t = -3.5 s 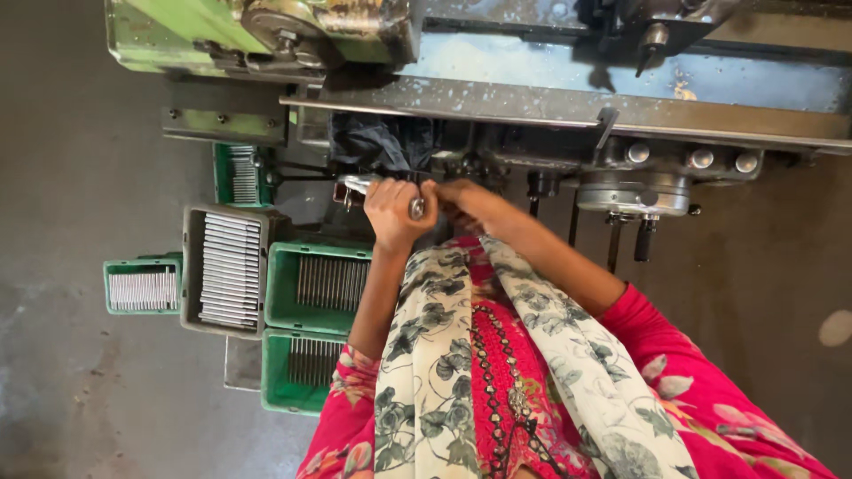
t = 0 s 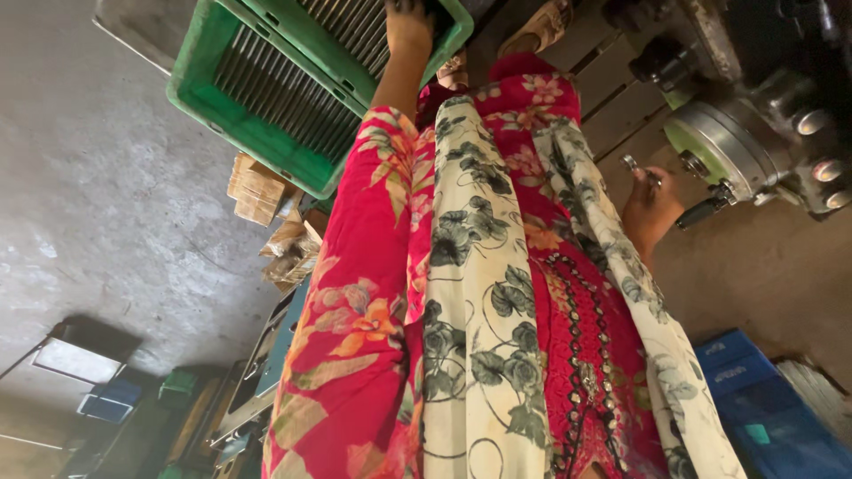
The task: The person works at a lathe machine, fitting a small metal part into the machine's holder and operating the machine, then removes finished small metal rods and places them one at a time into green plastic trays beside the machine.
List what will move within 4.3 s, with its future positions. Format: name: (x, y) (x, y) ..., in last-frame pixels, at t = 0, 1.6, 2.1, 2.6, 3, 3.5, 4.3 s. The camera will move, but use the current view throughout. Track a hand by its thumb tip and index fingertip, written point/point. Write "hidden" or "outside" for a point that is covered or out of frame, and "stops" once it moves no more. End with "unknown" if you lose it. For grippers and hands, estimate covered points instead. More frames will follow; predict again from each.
steel rod: hidden hidden hidden outside (648, 49) (728, 72) (851, 39)
metal ring clamp (lathe dog): (630, 162) (653, 132) (677, 135) (623, 70) (679, 46) (725, 67) (718, 176)
small dark wrench: (650, 177) (679, 145) (704, 146) (653, 95) (698, 97) (730, 120) hidden
right hand: (639, 172)/(649, 173) (664, 145)/(672, 142) (691, 141)/(706, 136) (654, 84)/(660, 85) (684, 81)/(699, 82) (741, 120)/(738, 113) (669, 155)/(643, 166)

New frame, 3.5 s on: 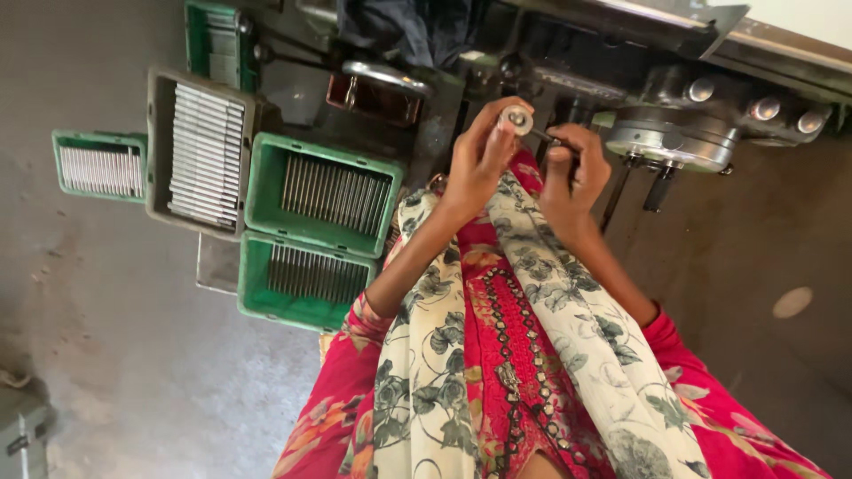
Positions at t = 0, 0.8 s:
steel rod: (514, 122) (534, 78)
metal ring clamp (lathe dog): (515, 120) (572, 179)
left hand: (509, 122)/(523, 108) (600, 144)/(568, 137)
right hand: (557, 139)/(558, 135) (550, 181)/(535, 199)

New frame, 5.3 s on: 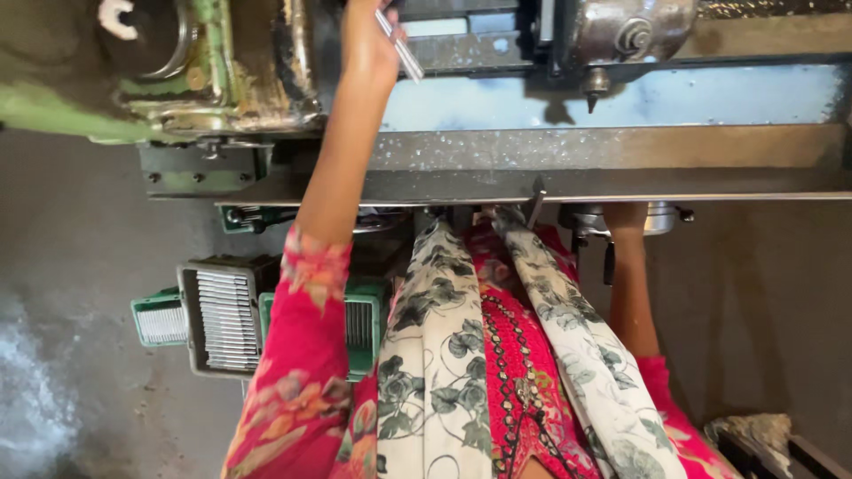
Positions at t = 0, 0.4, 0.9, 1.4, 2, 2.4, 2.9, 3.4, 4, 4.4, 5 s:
steel rod: (398, 44) (252, 274) (369, 227) (366, 258) (361, 287) (343, 270) (331, 311) (358, 319) hidden hidden hidden
metal ring clamp (lathe dog): hidden (249, 269) (369, 226) (366, 258) (361, 286) (343, 268) (445, 242) (546, 271) (534, 261) (546, 266) (383, 264)
small dark wrench: hidden hidden (400, 212) (401, 241) (388, 257) (379, 269) (469, 244) (571, 273) (559, 261) (568, 263) (414, 262)
left hand: outside (263, 252)/(265, 254) (386, 208)/(387, 218) (383, 241)/(378, 254) (361, 266)/(356, 278) (357, 250)/(361, 254) (337, 305)/(325, 301) (369, 310)/(354, 296) (348, 378)/(324, 364) (343, 368)/(331, 369) (382, 275)/(393, 271)
right hand: (602, 173)/(607, 174) (565, 180)/(571, 167) (411, 210)/(407, 219) (413, 231)/(406, 244) (384, 255)/(397, 275) (359, 265)/(375, 267) (457, 241)/(464, 238) (559, 272)/(569, 269) (549, 260)/(556, 257) (558, 265)/(566, 258) (408, 264)/(414, 261)

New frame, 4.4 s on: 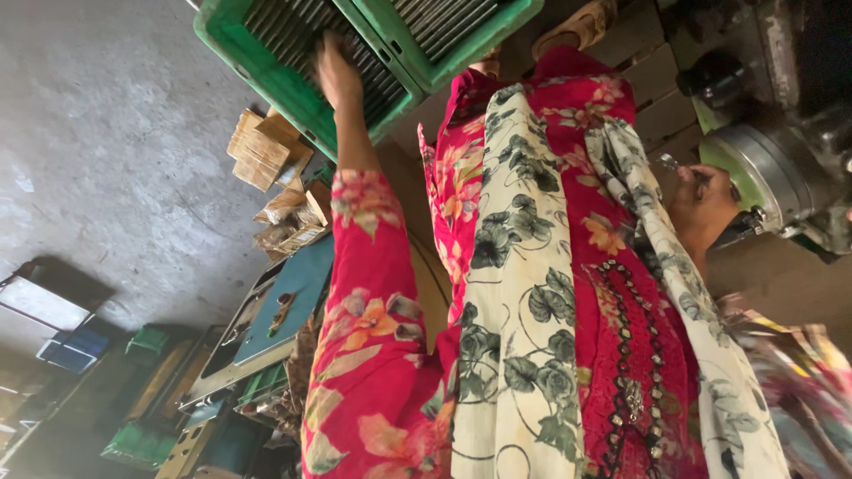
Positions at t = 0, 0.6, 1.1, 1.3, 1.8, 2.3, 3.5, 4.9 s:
steel rod: hidden outside (646, 76) (690, 51) (663, 167) (612, 69) outside outside
metal ring clamp (lathe dog): (667, 161) outside (732, 26) (737, 29) (646, 156) outside outside outside
small dark wrench: (694, 180) (757, 27) (752, 81) (755, 97) (738, 76) (723, 57) outside hidden
left hand: (348, 32)/(330, 15) outside/(684, 1) outside/(703, 41) (711, 17)/(729, 34) (651, 178)/(701, 136) outside/(666, 18) outside outside
right hand: (683, 172)/(695, 174) (754, 20)/(753, 25) (732, 67)/(769, 65) (739, 91)/(768, 89) (644, 128)/(628, 160) (708, 76)/(726, 61) outside outside

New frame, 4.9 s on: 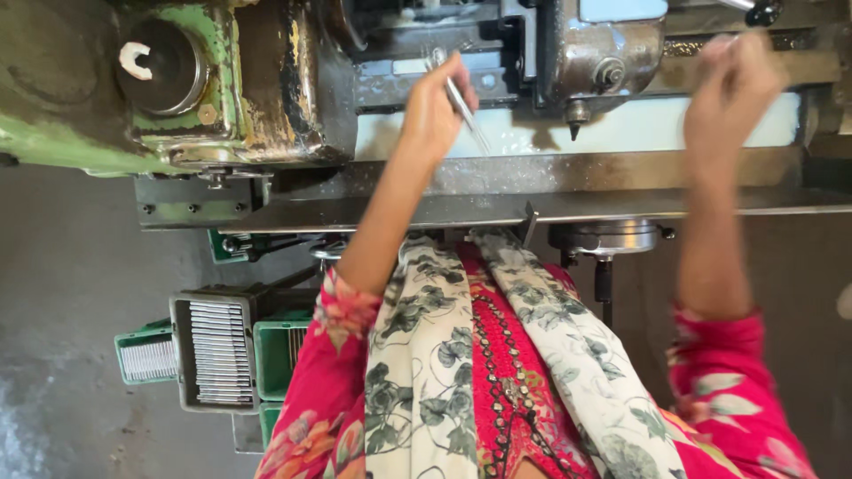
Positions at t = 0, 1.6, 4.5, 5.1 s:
steel rod: (446, 13) hidden (427, 102) (403, 234)
steel rod: (461, 104) (439, 24) hidden hidden
metal ring clamp (lathe dog): (435, 60) (393, 30) hidden hidden
flat metal snap gauge: (528, 224) (528, 224) (528, 224) (511, 227)
metal lever with black knob: (739, 5) (711, 11) hidden hidden
left hand: (453, 50)/(459, 72) outside/(407, 5) (425, 43)/(419, 35) (369, 200)/(394, 210)
right hand: (717, 43)/(713, 69) (732, 27)/(733, 18) (693, 210)/(697, 217) (504, 232)/(503, 230)

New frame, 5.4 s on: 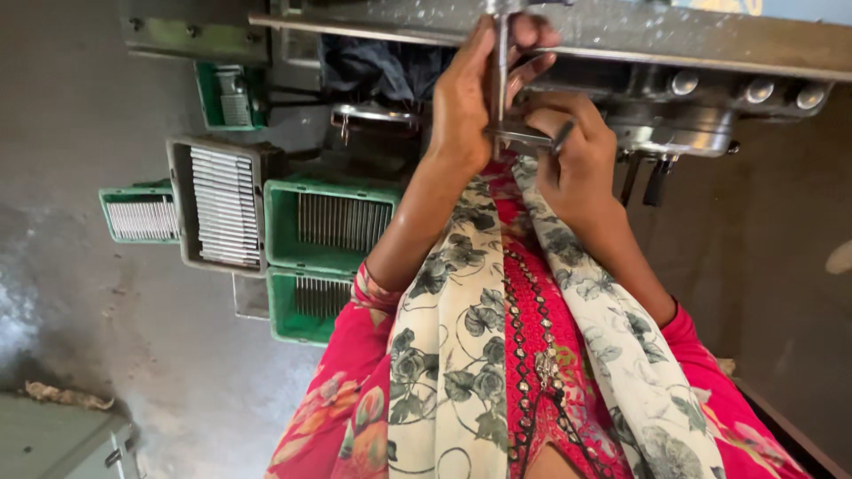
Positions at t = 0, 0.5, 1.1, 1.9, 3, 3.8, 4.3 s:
steel rod: (499, 73) (509, 128) (496, 125) (483, 153) (462, 167) (453, 171) (294, 191)
metal ring clamp (lathe dog): (503, 4) (496, 20) (486, 40) (499, 111) (471, 103) (452, 127) (292, 178)
flat metal snap gauge: (530, 137) (555, 152) (543, 156) (511, 190) (508, 209) (493, 226) (716, 55)
left hand: (476, 21)/(517, 36) (515, 120)/(545, 60) (519, 132)/(525, 85) (461, 132)/(511, 126) (442, 127)/(493, 126) (436, 147)/(471, 136) (300, 185)/(307, 185)
right hand: (543, 127)/(532, 116) (537, 154)/(541, 150) (532, 159)/(540, 161) (515, 165)/(513, 174) (511, 191)/(511, 196) (493, 221)/(497, 216) (707, 53)/(725, 60)

